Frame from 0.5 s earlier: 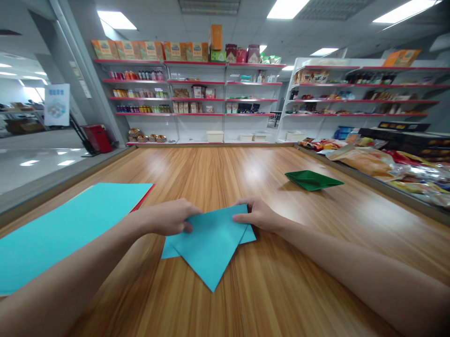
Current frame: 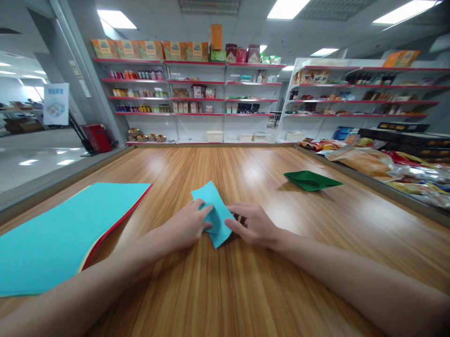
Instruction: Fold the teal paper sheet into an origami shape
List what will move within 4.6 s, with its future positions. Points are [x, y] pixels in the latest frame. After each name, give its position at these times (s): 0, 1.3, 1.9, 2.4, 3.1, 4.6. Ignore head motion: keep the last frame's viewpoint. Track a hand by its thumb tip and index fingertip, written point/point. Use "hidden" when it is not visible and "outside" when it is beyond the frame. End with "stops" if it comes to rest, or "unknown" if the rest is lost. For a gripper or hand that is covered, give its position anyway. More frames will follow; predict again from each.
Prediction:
folded teal paper sheet: [214, 213] [210, 211] [202, 232] [199, 236] [197, 251] [210, 251]
left hand: [211, 222]/[215, 212] [188, 228]/[209, 221] [210, 225]/[207, 229] [212, 222]/[196, 228] [224, 221]/[216, 232] [234, 213]/[236, 229]
right hand: [228, 223]/[222, 218] [230, 221]/[218, 216] [227, 218]/[229, 218] [233, 205]/[234, 208] [230, 206]/[230, 200] [236, 212]/[238, 229]

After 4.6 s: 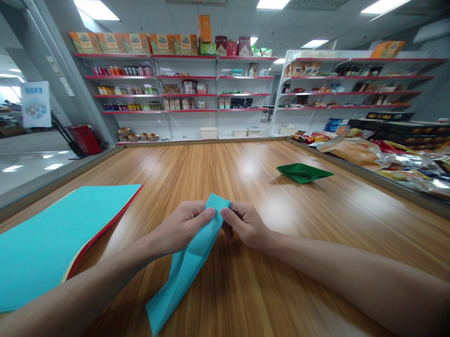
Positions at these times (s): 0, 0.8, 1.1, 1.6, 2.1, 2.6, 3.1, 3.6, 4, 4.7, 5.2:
folded teal paper sheet: [195, 255] [195, 257] [196, 257] [197, 256] [198, 259] [207, 259] [208, 257] [207, 253] [211, 252] [212, 250] [215, 246]
left hand: [219, 211]/[223, 228] [221, 215]/[228, 235] [221, 213]/[226, 232] [220, 211]/[217, 231] [221, 214]/[223, 236] [223, 219]/[227, 230] [221, 216]/[219, 229] [220, 212]/[217, 225] [222, 215]/[220, 232] [218, 212]/[211, 231] [219, 214]/[216, 230]
right hand: [223, 210]/[225, 228] [226, 210]/[227, 236] [225, 209]/[226, 237] [220, 220]/[226, 248] [221, 214]/[228, 240] [226, 214]/[234, 238] [223, 220]/[232, 242] [220, 216]/[228, 234] [224, 215]/[232, 234] [221, 218]/[233, 236] [222, 220]/[234, 236]

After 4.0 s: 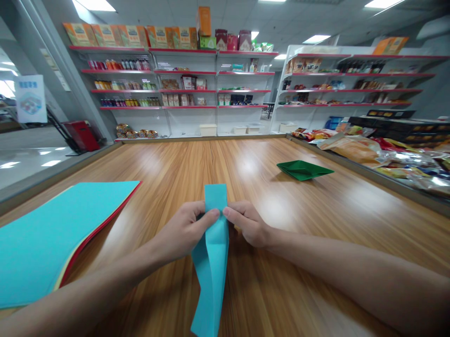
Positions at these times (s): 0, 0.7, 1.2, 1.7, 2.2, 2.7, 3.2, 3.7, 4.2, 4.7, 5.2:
folded teal paper sheet: [212, 249] [212, 246] [216, 243] [216, 243] [215, 242] [212, 257] [211, 251] [209, 239] [210, 234] [209, 231] [205, 221]
left hand: [223, 211]/[220, 228] [218, 208]/[211, 227] [220, 210]/[217, 226] [220, 211]/[219, 225] [217, 209]/[214, 226] [225, 228]/[218, 247] [219, 219]/[215, 236] [207, 210]/[207, 226] [204, 208]/[200, 227] [201, 205]/[198, 224] [197, 201]/[195, 221]
right hand: [225, 210]/[233, 230] [222, 214]/[234, 232] [222, 216]/[235, 232] [222, 216]/[237, 232] [219, 219]/[235, 234] [225, 206]/[234, 231] [219, 206]/[229, 228] [210, 220]/[227, 244] [213, 217]/[229, 240] [212, 220]/[231, 240] [212, 223]/[234, 236]

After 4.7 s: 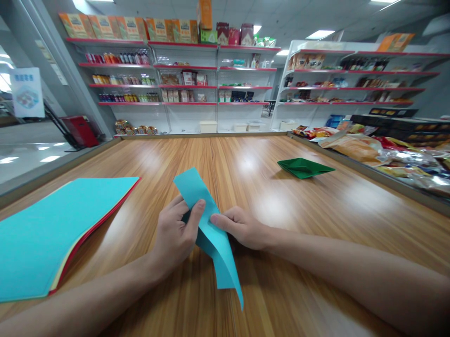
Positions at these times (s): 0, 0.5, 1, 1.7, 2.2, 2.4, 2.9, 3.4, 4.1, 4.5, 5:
folded teal paper sheet: [209, 229] [205, 219] [205, 221] [207, 228] [203, 227] [204, 229] [203, 228] [200, 224] [194, 221] [192, 216] [203, 205]
left hand: [201, 202]/[197, 222] [197, 198]/[194, 219] [197, 200]/[196, 219] [199, 202]/[197, 220] [195, 198]/[195, 214] [195, 198]/[196, 215] [195, 199]/[197, 214] [192, 197]/[189, 216] [186, 191]/[181, 214] [182, 190]/[181, 211] [195, 196]/[188, 180]
right hand: [212, 218]/[231, 238] [212, 221]/[235, 234] [212, 225]/[236, 236] [210, 227]/[234, 240] [209, 231]/[235, 246] [209, 235]/[234, 253] [211, 241]/[237, 268] [216, 258]/[237, 283] [215, 270]/[238, 280] [212, 262]/[236, 273] [209, 227]/[229, 255]

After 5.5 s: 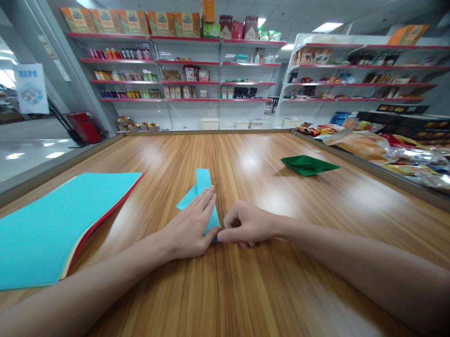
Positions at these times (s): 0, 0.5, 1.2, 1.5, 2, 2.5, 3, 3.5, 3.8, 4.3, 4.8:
folded teal paper sheet: [205, 201] [217, 219] [217, 221] [216, 222] [220, 219] [217, 220] stops
left hand: [222, 228]/[216, 197] [224, 257]/[224, 205] [222, 245]/[225, 200] [219, 238]/[224, 195] [223, 221]/[227, 200] [220, 220]/[228, 202] [216, 219]/[224, 202] [216, 220]/[222, 204] [217, 220]/[223, 202] [217, 225]/[222, 204] [213, 232]/[225, 203]
right hand: [218, 234]/[235, 241] [218, 238]/[223, 182] [220, 244]/[223, 184] [220, 241]/[222, 185] unknown

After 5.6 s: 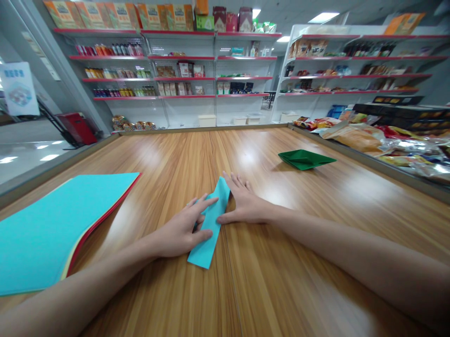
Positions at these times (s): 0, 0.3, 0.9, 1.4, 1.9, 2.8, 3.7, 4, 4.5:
folded teal paper sheet: [210, 219] [209, 219] [210, 220] [205, 227] [204, 228] [204, 227] [203, 226] [202, 228] [197, 226]
left hand: [212, 230]/[219, 200] [214, 228]/[219, 198] [212, 231]/[219, 199] [215, 221]/[222, 203] [211, 224]/[222, 206] [212, 228]/[222, 209] [211, 228]/[220, 205] [208, 231]/[223, 216] [205, 222]/[215, 208]
right hand: [217, 224]/[225, 172] [214, 243]/[217, 178] [220, 223]/[227, 171] [220, 221]/[218, 180] [223, 219]/[224, 173] [232, 199]/[234, 164] [221, 216]/[224, 172] [224, 209]/[228, 169] [236, 178]/[233, 170]

